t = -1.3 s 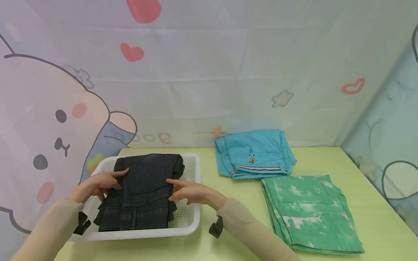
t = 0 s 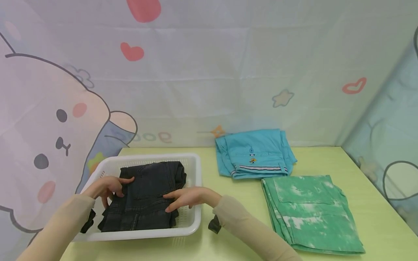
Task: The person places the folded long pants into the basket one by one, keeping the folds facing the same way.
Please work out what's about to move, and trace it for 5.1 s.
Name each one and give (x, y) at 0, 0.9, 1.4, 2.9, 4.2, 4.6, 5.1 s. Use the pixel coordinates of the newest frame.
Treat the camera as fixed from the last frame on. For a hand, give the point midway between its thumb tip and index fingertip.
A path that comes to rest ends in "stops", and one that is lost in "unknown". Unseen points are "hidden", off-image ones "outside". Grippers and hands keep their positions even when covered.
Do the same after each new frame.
right hand: (166, 198) (168, 203) (167, 201) (171, 213) (174, 197) (176, 196) (179, 201)

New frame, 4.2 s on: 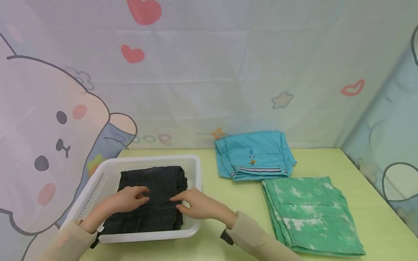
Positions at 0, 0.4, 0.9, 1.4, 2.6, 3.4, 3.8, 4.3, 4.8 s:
white plastic basket: (137, 199) (137, 199) (137, 199) (137, 199) (137, 200) (145, 197) stops
left hand: (153, 194) (166, 219) (165, 224) (127, 185) (95, 182) (105, 180) (107, 183) (109, 186) (131, 187)
right hand: (174, 199) (176, 198) (179, 203) (185, 194) (195, 185) (202, 183) (203, 185) (207, 188) (210, 188)

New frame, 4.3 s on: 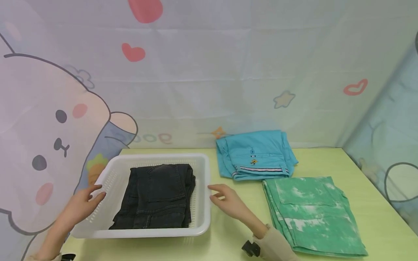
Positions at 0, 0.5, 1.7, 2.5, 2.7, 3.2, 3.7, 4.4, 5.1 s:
left hand: (110, 185) (131, 187) (178, 186) (204, 192) (208, 193) (216, 194) (229, 197) (253, 195) (258, 199)
right hand: (208, 187) (211, 188) (225, 182) (237, 182) (240, 182) (247, 185) (257, 189) (268, 191) (274, 195)

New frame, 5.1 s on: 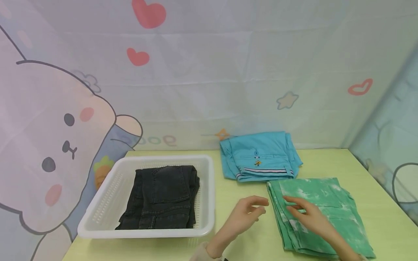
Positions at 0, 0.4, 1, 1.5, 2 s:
right hand: (278, 196) (285, 197) (294, 199) (305, 202) (313, 202)

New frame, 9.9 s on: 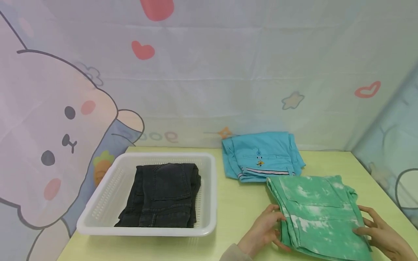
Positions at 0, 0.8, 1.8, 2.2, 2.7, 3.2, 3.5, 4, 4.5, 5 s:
folded green tie-dye pants: (319, 216) (316, 214) (311, 210) (310, 209) (308, 209) (307, 207) (307, 207) (302, 206) (295, 203) (290, 201)
left hand: (279, 208) (275, 204) (270, 198) (269, 197) (267, 197) (265, 195) (264, 195) (263, 195) (256, 192) (253, 191)
right hand: (343, 208) (339, 203) (335, 201) (335, 201) (333, 201) (331, 202) (330, 202) (327, 200) (321, 196) (316, 194)

